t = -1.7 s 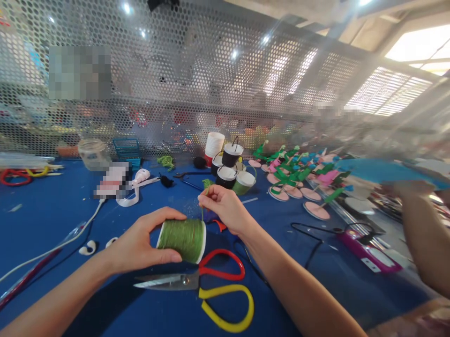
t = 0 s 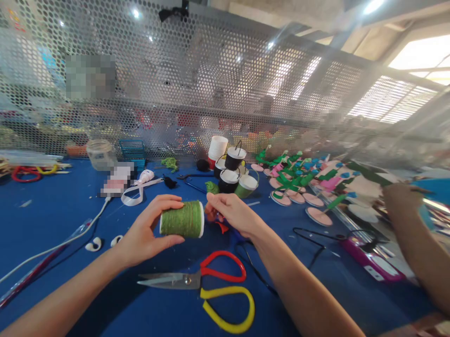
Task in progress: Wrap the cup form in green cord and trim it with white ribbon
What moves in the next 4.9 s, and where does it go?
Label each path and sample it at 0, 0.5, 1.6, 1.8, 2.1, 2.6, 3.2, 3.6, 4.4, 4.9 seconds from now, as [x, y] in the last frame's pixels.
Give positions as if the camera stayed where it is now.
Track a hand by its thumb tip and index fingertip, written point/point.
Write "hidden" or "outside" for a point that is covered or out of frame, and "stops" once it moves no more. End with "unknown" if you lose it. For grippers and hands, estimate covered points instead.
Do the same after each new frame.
white cup wrapped in green cord: [183, 220] [180, 218] [188, 242] [189, 246] [182, 227] [179, 222] [175, 216] [173, 215] [174, 215] [177, 221]
blue hot glue gun: [224, 223] [224, 223] [224, 223] [224, 223] [224, 223] [223, 219] [235, 211] [227, 228] [227, 230] [226, 225]
left hand: [185, 236]/[183, 208] [184, 225]/[180, 200] [193, 250]/[193, 219] [194, 252]/[198, 227] [187, 233]/[185, 213] [185, 231]/[181, 209] [181, 225]/[178, 203] [181, 221]/[175, 202] [179, 224]/[176, 205] [178, 231]/[183, 214]
right hand: [203, 193]/[207, 215] [193, 211]/[198, 221] [195, 198]/[181, 213] [194, 197]/[186, 217] [222, 199]/[222, 208] [231, 228]/[229, 226] [228, 220]/[226, 223] [221, 236]/[225, 241] [222, 236]/[226, 243] [224, 230]/[222, 233]

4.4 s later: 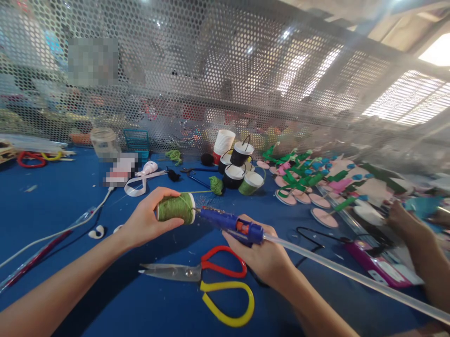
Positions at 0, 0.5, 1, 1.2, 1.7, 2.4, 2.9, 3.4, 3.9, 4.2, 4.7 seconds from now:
white cup wrapped in green cord: [176, 208] [180, 214] [181, 215] [181, 216] [178, 212] [177, 210] [177, 211] [180, 216] [183, 218] [179, 214] [176, 210]
left hand: [182, 217]/[179, 197] [180, 224]/[186, 207] [179, 226]/[188, 210] [180, 227]/[188, 211] [181, 221]/[182, 202] [181, 218]/[180, 199] [182, 218]/[179, 200] [182, 227]/[187, 209] [181, 230]/[190, 215] [181, 223]/[184, 205] [181, 218]/[179, 200]
right hand: [225, 231]/[229, 238] [227, 226]/[224, 228] [227, 226]/[225, 230] [226, 225]/[225, 230] [227, 230]/[227, 238] [226, 233]/[230, 240] [225, 236]/[228, 240] [228, 227]/[227, 233] [227, 225]/[226, 231] [228, 229]/[227, 235] [223, 237]/[226, 241]

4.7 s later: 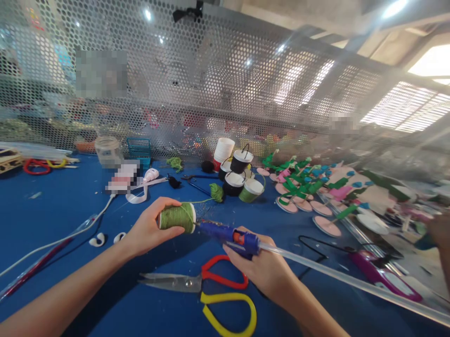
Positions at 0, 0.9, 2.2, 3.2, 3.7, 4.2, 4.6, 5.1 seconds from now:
white cup wrapped in green cord: [177, 217] [175, 212] [186, 234] [188, 235] [185, 223] [183, 218] [179, 219] [179, 220]
blue hot glue gun: [231, 238] [227, 213] [232, 218] stops
left hand: [182, 226]/[180, 207] [179, 220]/[178, 201] [189, 242]/[189, 220] [188, 250]/[193, 223] [187, 237]/[189, 214] [188, 235]/[184, 201] [184, 214]/[183, 207] [184, 212]/[183, 207]
right hand: [224, 245]/[227, 250] [225, 215]/[231, 228] [206, 195]/[208, 197] [191, 208]/[200, 213] [207, 195]/[196, 220] [200, 203]/[194, 215] [204, 199]/[204, 201] [259, 173]/[267, 160]

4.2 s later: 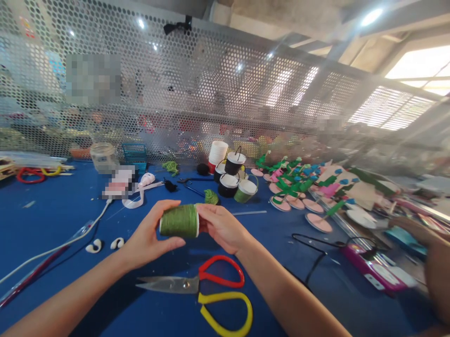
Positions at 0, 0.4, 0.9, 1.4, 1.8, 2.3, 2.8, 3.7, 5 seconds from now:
white cup wrapped in green cord: [179, 221] [176, 222] [175, 223] [175, 224] [176, 223] [177, 225] [187, 243] [187, 244] [176, 234]
small bundle of green cord: [211, 198] [211, 198] [211, 198] [211, 198] [211, 198] [211, 198] [203, 202] [195, 207] [195, 178]
left hand: [185, 237]/[180, 204] [180, 216]/[179, 210] [180, 215]/[179, 210] [179, 217]/[179, 211] [182, 218]/[180, 210] [183, 222]/[182, 211] [193, 245]/[191, 228] [192, 249]/[192, 228] [182, 238]/[181, 221]
right hand: [195, 205]/[190, 218] [200, 201]/[200, 204] [251, 175]/[259, 161] [274, 180]/[290, 171] [219, 188]/[217, 201] [201, 195]/[196, 205] [199, 196]/[189, 200] [203, 203]/[190, 194] [204, 177]/[203, 179]

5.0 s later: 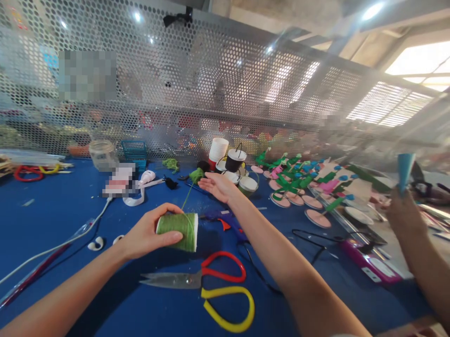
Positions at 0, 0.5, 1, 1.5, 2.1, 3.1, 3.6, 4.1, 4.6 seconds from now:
white cup wrapped in green cord: [178, 231] [179, 221] [176, 216] [173, 213] [171, 210] [172, 212] [174, 213] [177, 217] [176, 217]
blue hot glue gun: [225, 219] [226, 217] [223, 216] [227, 198] [225, 215] stops
left hand: [184, 235]/[182, 218] [186, 231]/[182, 209] [183, 221]/[178, 204] [182, 218]/[174, 202] [181, 217]/[172, 201] [181, 219]/[173, 203] [179, 223]/[175, 203] [179, 229]/[181, 211] [181, 226]/[180, 207]
right hand: [204, 174]/[204, 176] [228, 224]/[230, 222] [232, 230]/[232, 228] [222, 208]/[227, 212] [219, 226]/[219, 227] [224, 227]/[219, 229] [226, 224]/[221, 228] [227, 222]/[221, 225] [224, 226]/[224, 232]

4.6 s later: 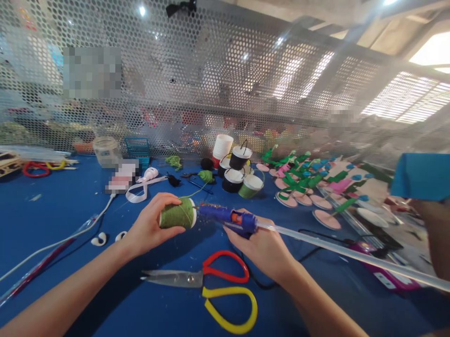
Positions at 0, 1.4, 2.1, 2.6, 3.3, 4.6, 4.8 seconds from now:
white cup wrapped in green cord: [178, 214] [178, 216] [176, 213] [174, 210] [172, 207] [184, 229] [185, 233]
blue hot glue gun: [229, 217] [230, 217] [227, 220] [223, 225] [227, 203] [225, 215] [225, 215]
left hand: [182, 224]/[181, 204] [183, 226]/[182, 206] [182, 221]/[177, 202] [182, 219]/[174, 200] [178, 215]/[171, 196] [190, 232]/[186, 216] [192, 236]/[188, 219]
right hand: [227, 225]/[227, 231] [228, 224]/[230, 231] [226, 227]/[229, 233] [225, 231]/[227, 237] [222, 205]/[229, 214] [207, 184]/[210, 193] [206, 184]/[209, 193]

